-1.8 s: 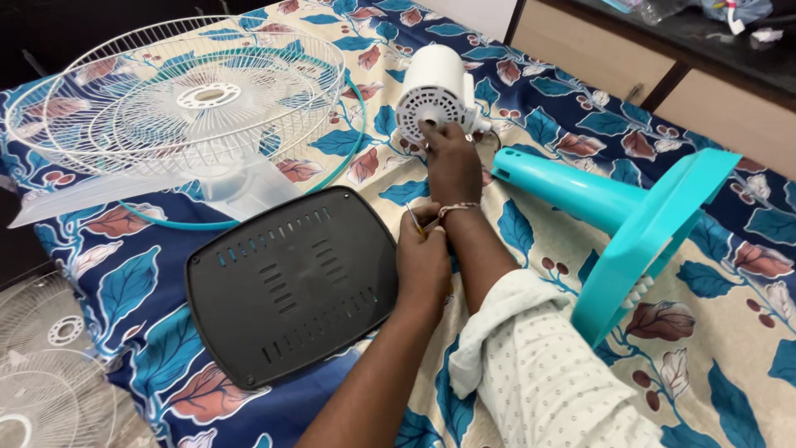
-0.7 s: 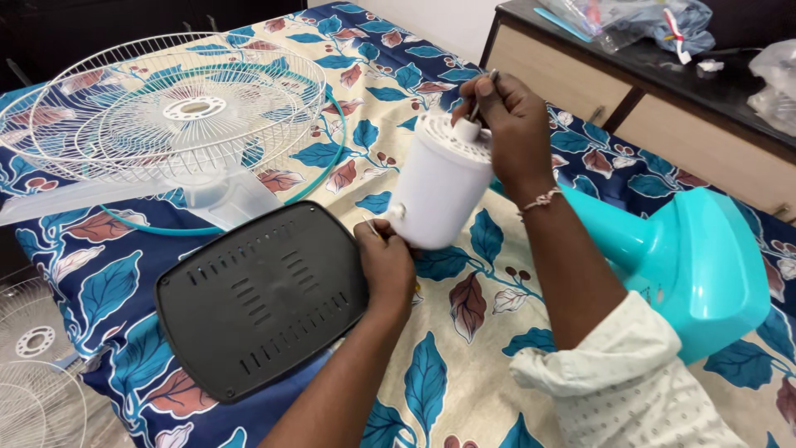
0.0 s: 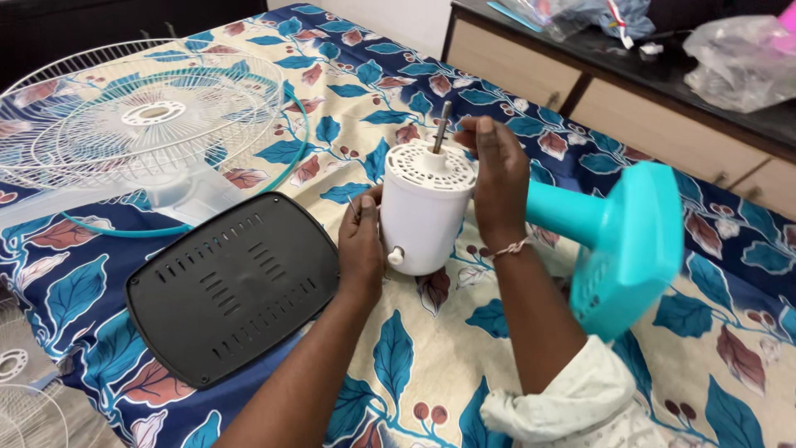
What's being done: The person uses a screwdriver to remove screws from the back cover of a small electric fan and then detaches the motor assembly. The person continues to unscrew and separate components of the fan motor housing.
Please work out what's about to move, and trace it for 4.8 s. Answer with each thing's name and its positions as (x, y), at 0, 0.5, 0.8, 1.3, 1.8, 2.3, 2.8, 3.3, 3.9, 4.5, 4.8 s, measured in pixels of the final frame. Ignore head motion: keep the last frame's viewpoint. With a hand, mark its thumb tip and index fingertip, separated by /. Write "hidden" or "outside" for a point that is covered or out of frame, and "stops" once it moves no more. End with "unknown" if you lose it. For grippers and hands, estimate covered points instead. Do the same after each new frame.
white fan motor housing: (425, 207) (446, 185) (437, 197) (402, 217) (397, 226) (405, 234) (402, 228) (401, 226) (406, 245) (420, 259) (414, 257)
teal fan base stand: (609, 239) (575, 228) (593, 233) (588, 238) (579, 227) (554, 134) (449, 100) (444, 100) (435, 132) stops
left hand: (368, 198)/(386, 187) (416, 207)/(406, 175) (391, 199)/(391, 187) (419, 207)/(350, 168) (402, 217)/(351, 177) (413, 242)/(360, 190) (418, 248)/(359, 186) (414, 241)/(354, 185) (420, 268)/(365, 199) (365, 233)/(345, 207) (278, 135)/(349, 129)
right hand: (484, 125)/(467, 128) (457, 185)/(480, 170) (427, 214)/(451, 170) (397, 266)/(447, 177) (519, 196)/(499, 211) (495, 116)/(479, 135) (412, 102)/(402, 118) (412, 120)/(403, 138) (441, 158)/(413, 154) (415, 216)/(407, 199) (405, 212)/(399, 201)

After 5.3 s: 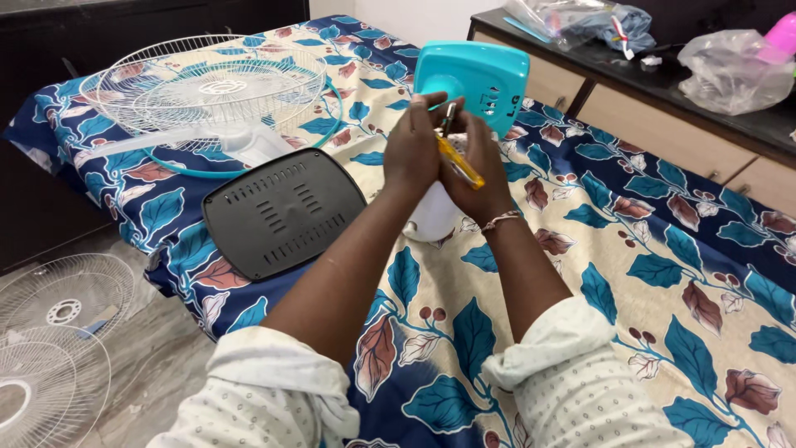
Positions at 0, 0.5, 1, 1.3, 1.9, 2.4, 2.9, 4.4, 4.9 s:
white fan motor housing: (433, 205) (448, 182) (447, 181) (446, 182) (448, 179) (446, 179) stops
yellow screwdriver: (456, 159) (490, 122) (473, 108) (470, 108) (459, 110) (454, 112) stops
left hand: (417, 96)/(448, 96) (450, 116)/(442, 143) (477, 165)/(435, 123) (478, 167)/(437, 128) (474, 173)/(440, 134) (473, 171)/(436, 136) (473, 170)/(437, 135) (460, 163)/(431, 135) (459, 167)/(434, 137)
right hand: (429, 149)/(452, 110) (500, 115)/(499, 109) (460, 102)/(492, 55) (457, 103)/(489, 51) (444, 108)/(462, 49) (439, 96)/(457, 59) (450, 92)/(456, 61) (431, 116)/(449, 78) (431, 112)/(445, 67)

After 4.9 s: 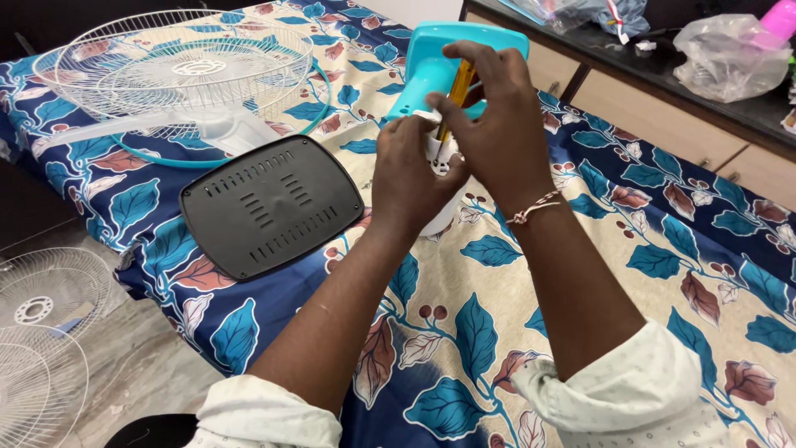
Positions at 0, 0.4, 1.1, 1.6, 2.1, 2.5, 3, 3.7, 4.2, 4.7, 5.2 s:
yellow screwdriver: (455, 97) (444, 100) (449, 95) (447, 102) (449, 103) (456, 99) (456, 96) (457, 95) (465, 99) (518, 75) (484, 100)
left hand: (461, 160)/(434, 128) (468, 161)/(433, 129) (460, 159)/(433, 125) (459, 160)/(433, 126) (480, 169)/(421, 104) (477, 168)/(419, 123) (476, 168)/(420, 136) (473, 166)/(425, 145) (470, 166)/(425, 147) (471, 169)/(422, 150) (444, 163)/(447, 150)
right hand: (434, 101)/(451, 51) (417, 101)/(441, 59) (439, 82)/(455, 12) (446, 70)/(437, 47) (437, 82)/(455, 53) (438, 72)/(464, 44) (457, 74)/(486, 28) (449, 82)/(468, 34) (470, 74)/(472, 31) (523, 73)/(537, 36) (485, 100)/(483, 82)

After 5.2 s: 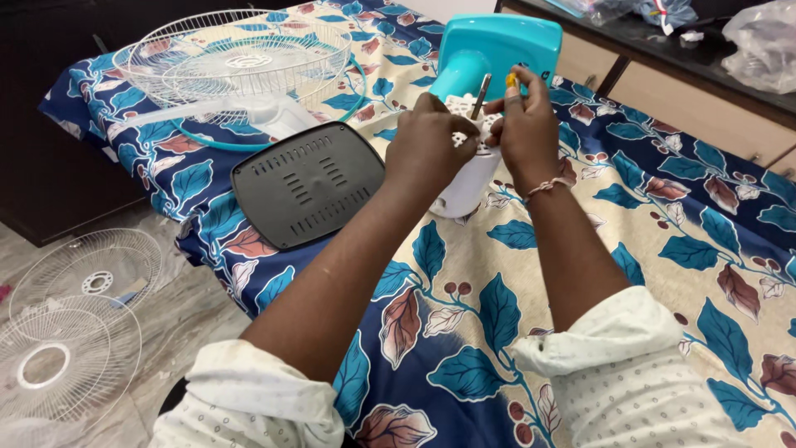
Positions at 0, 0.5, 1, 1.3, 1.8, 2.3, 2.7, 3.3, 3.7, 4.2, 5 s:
white fan motor housing: (465, 164) (467, 167) (461, 157) (461, 155) (464, 154) (475, 150) (461, 146) stops
yellow screwdriver: (511, 86) (510, 85) (517, 85) (520, 89) (514, 99) (534, 100) (504, 119) (502, 78) (497, 75) (492, 76) (469, 78)
left hand: (470, 147)/(473, 134) (462, 129)/(454, 117) (384, 208)/(389, 202) (382, 193)/(381, 189) (483, 152)/(442, 109) (477, 134)/(478, 100) (445, 138)/(457, 103) (447, 137)/(457, 106) (449, 136)/(458, 106) (445, 134)/(458, 106) (445, 131)/(454, 105)
right hand: (512, 86)/(511, 69) (505, 91)/(514, 64) (512, 87)/(521, 61) (516, 90)/(526, 63) (507, 97)/(519, 76) (532, 106)/(534, 89) (509, 106)/(506, 91) (494, 71)/(528, 40) (489, 70)/(515, 35) (484, 71)/(504, 35) (458, 65)/(454, 24)

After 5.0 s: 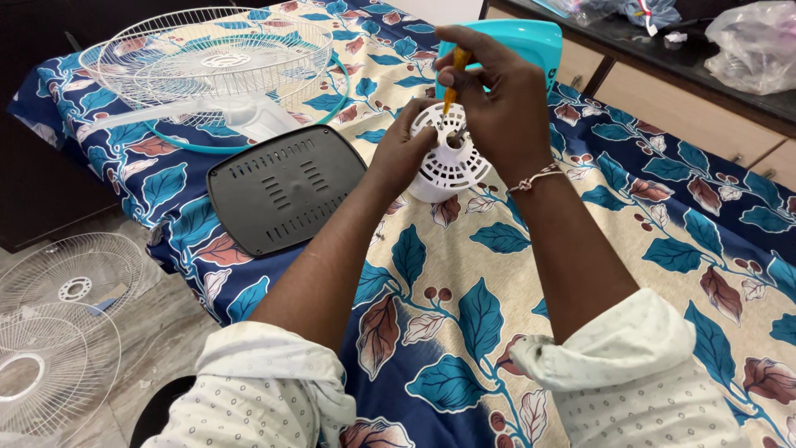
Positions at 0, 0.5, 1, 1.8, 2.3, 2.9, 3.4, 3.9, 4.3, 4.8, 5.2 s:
right hand: (442, 69)/(436, 28) (433, 72)/(443, 38) (428, 87)/(439, 44) (434, 81)/(446, 48) (445, 74)/(438, 34) (445, 83)/(447, 38) (457, 76)/(454, 37) (438, 87)/(475, 33) (449, 82)/(448, 33) (448, 77)/(446, 30) (450, 76)/(456, 32)

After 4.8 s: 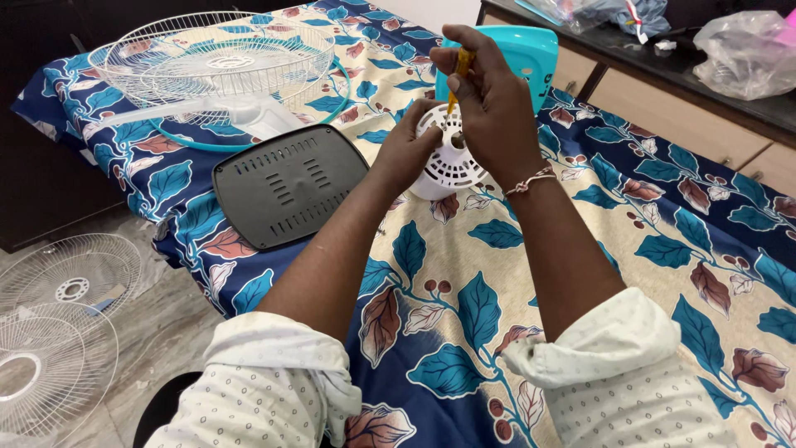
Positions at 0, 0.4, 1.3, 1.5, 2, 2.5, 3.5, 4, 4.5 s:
left hand: (439, 132)/(443, 110) (436, 132)/(441, 109) (438, 130)/(444, 108) (438, 128)/(444, 107) (439, 131)/(445, 111) (443, 141)/(450, 96) (432, 138)/(437, 95) (431, 141)/(438, 97) (435, 142)/(444, 96)
right hand: (448, 76)/(446, 30) (450, 75)/(455, 33) (433, 71)/(439, 36) (452, 66)/(456, 25) (455, 66)/(464, 30) (446, 75)/(465, 30) (436, 81)/(463, 32) (444, 75)/(446, 41) (457, 65)/(459, 21)

